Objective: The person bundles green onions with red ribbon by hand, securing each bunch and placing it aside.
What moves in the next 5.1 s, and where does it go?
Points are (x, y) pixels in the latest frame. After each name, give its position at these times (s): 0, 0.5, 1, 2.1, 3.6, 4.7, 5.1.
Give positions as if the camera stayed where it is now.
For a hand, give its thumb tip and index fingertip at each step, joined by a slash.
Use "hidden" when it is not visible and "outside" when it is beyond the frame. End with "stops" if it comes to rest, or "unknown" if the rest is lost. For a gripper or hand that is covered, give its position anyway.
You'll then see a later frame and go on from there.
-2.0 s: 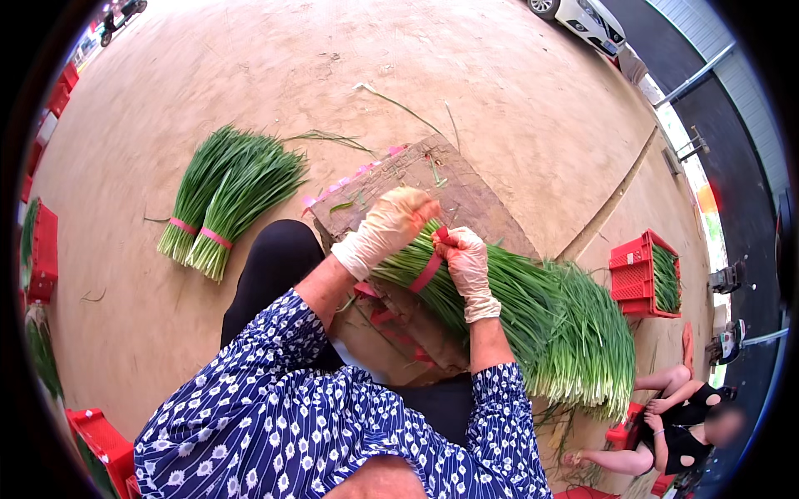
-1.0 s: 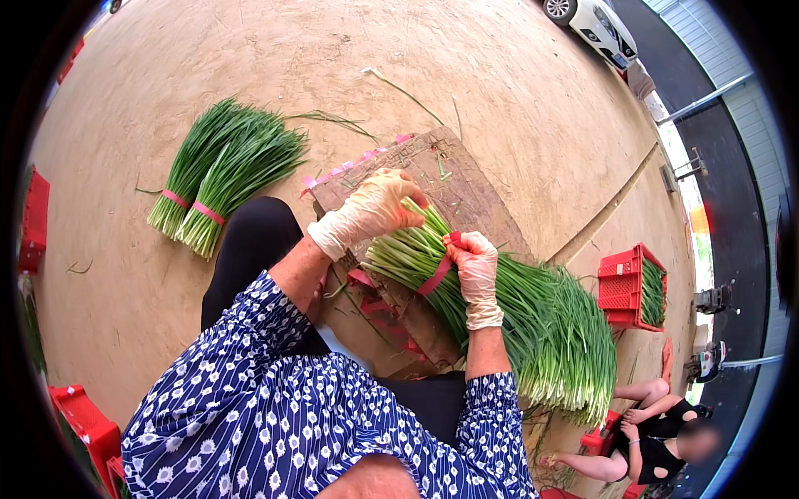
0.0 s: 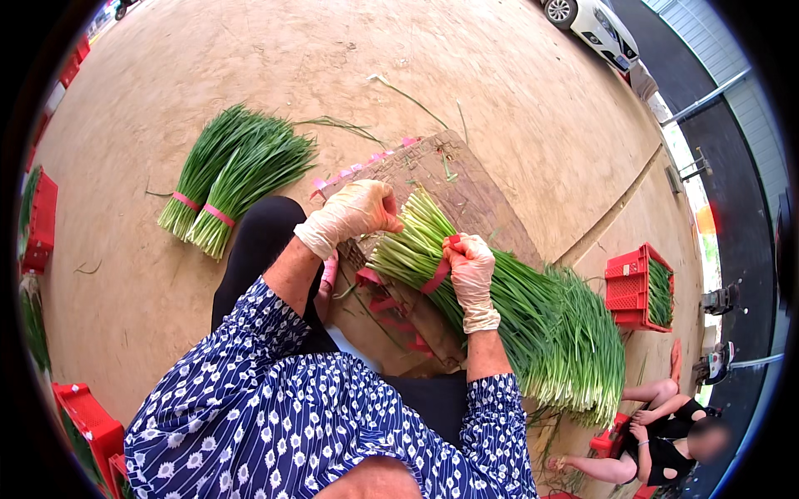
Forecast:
red ribbon: (441, 271) (437, 272) (438, 273) (436, 271) (450, 264) (482, 273) (458, 274)
left hand: (397, 227)/(387, 214) (393, 206)/(398, 204) (409, 220)/(412, 216) (355, 108)/(362, 114) (428, 155)/(422, 162) (420, 146)/(411, 149) (413, 175)/(425, 191)
right hand: (446, 249)/(448, 247) (441, 252)/(447, 253) (441, 252)/(447, 254) (443, 251)/(445, 251) (465, 241)/(465, 242) (495, 243)/(499, 243) (465, 246)/(468, 250)

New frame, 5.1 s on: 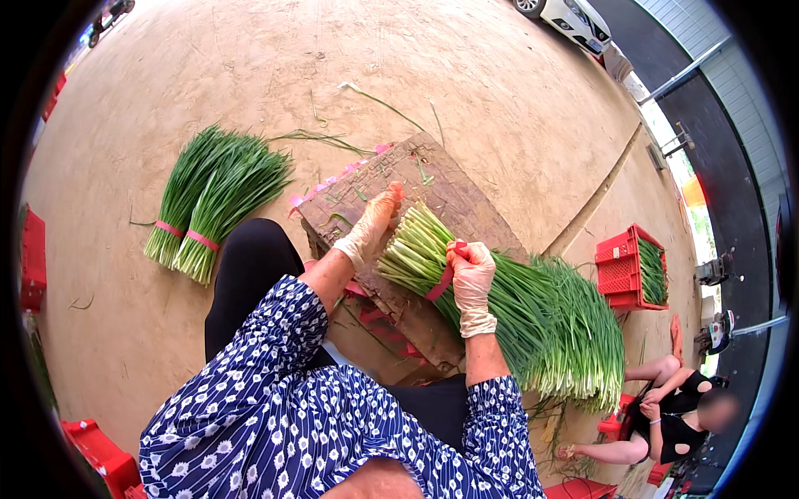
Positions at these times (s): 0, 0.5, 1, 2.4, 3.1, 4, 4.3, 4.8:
left hand: (392, 183)/(406, 198) (432, 227)/(431, 206) (424, 270)/(416, 265) (400, 197)/(398, 196) (447, 248)/(455, 243) (450, 258)/(443, 255) (442, 242)/(439, 239) (442, 253)/(441, 245)
right hand: (449, 250)/(453, 254) (445, 251)/(449, 251) (442, 238)/(443, 237) (440, 243)/(444, 242) (444, 257)/(452, 257) (451, 258)/(460, 260) (442, 249)/(442, 237) (441, 246)/(442, 243)

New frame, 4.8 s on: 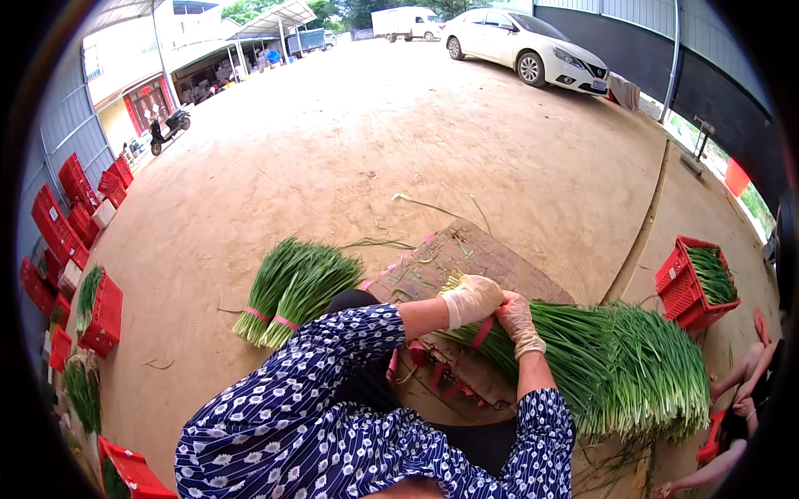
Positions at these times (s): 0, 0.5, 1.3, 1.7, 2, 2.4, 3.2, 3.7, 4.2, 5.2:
red ribbon: (484, 328) (482, 324) (487, 319) (494, 316) (492, 314) (489, 323) (490, 312) (493, 315) (489, 322) (487, 323)
left hand: (486, 307)/(485, 302) (484, 303)/(479, 298) (486, 325)/(475, 331) (493, 331)/(491, 331) (492, 326)/(490, 328) (493, 322)/(481, 323) (489, 325)/(487, 322) (492, 350)/(491, 318) (491, 324)/(482, 320) (483, 335)/(484, 334)
right hand: (486, 304)/(487, 302) (486, 304)/(486, 300) (485, 322)/(491, 322) (488, 320)/(491, 322) (485, 321)/(489, 321) (484, 314)/(488, 318) (488, 316)/(491, 317) (496, 311)/(500, 312) (498, 312)/(500, 314) (490, 324)/(493, 324)

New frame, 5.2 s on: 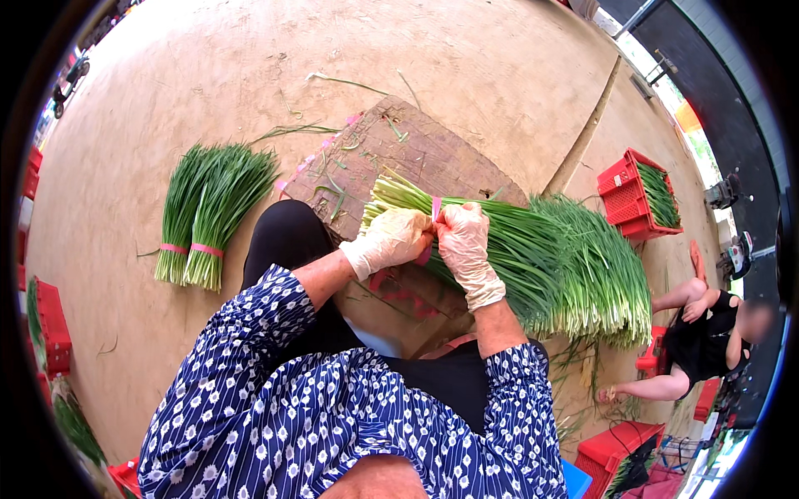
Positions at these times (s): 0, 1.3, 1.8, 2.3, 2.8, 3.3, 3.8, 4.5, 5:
red ribbon: (433, 223) (420, 232) (417, 234) (414, 224) (414, 233) (420, 227) (419, 229) (413, 226) (416, 214)
left hand: (429, 238)/(429, 235) (431, 205)/(418, 199) (419, 207)/(412, 203) (413, 200)/(406, 195) (409, 222)/(405, 218) (405, 232)/(405, 225) (403, 216)/(400, 214) (414, 202)/(406, 197) (429, 179)/(426, 188)
right hand: (437, 225)/(441, 224) (430, 201)/(432, 201) (431, 200)/(431, 200) (432, 189)/(435, 192) (428, 203)/(428, 203) (426, 206)/(431, 201) (432, 207)/(433, 203) (427, 193)/(434, 196) (436, 177)/(436, 179)

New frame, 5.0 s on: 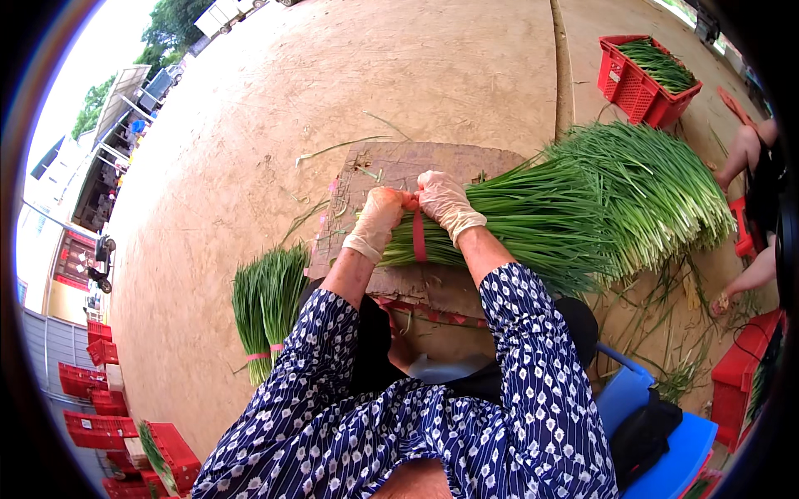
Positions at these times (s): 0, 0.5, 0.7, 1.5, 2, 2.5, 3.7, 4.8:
left hand: (409, 195)/(412, 204) (419, 202)/(427, 205) (417, 203)/(424, 209) (422, 238)/(419, 231) (469, 251)/(468, 241) (452, 243)/(446, 234) (424, 236)/(420, 227) (419, 220)/(408, 219)
right hand: (417, 188)/(421, 188) (419, 200)/(428, 198) (417, 202)/(422, 201) (414, 214)/(417, 207) (409, 217)/(408, 214) (435, 219)/(430, 224) (388, 243)/(392, 241) (432, 213)/(440, 210)

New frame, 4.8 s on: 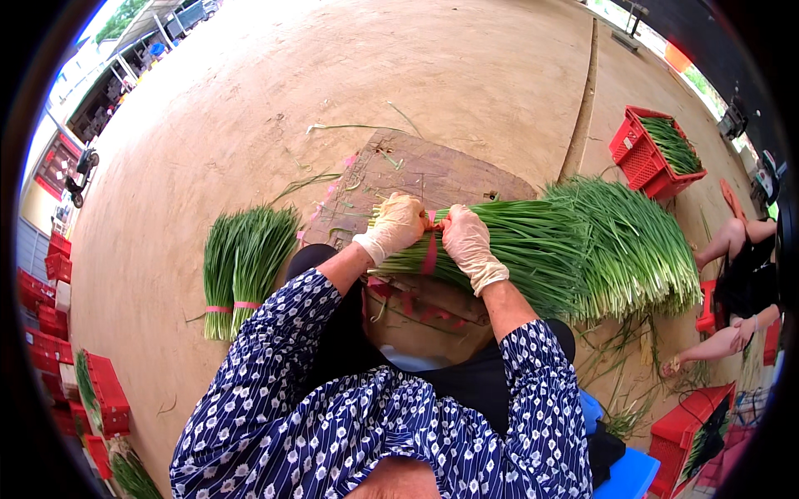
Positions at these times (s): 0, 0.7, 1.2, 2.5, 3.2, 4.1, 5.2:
red ribbon: (432, 247) (441, 262) (444, 260) (440, 259) (437, 256) (428, 254) (426, 255)
left hand: (430, 225)/(418, 222) (446, 237)/(444, 225) (447, 235)/(444, 227) (434, 232)/(436, 222) (430, 232)/(426, 226) (435, 229)/(417, 226) (421, 235)/(414, 227)
right hand: (443, 222)/(451, 222) (435, 220)/(440, 218) (442, 224)/(438, 195) (429, 229)/(427, 210) (440, 221)/(434, 201) (433, 236)/(438, 233) (440, 238)/(439, 237)

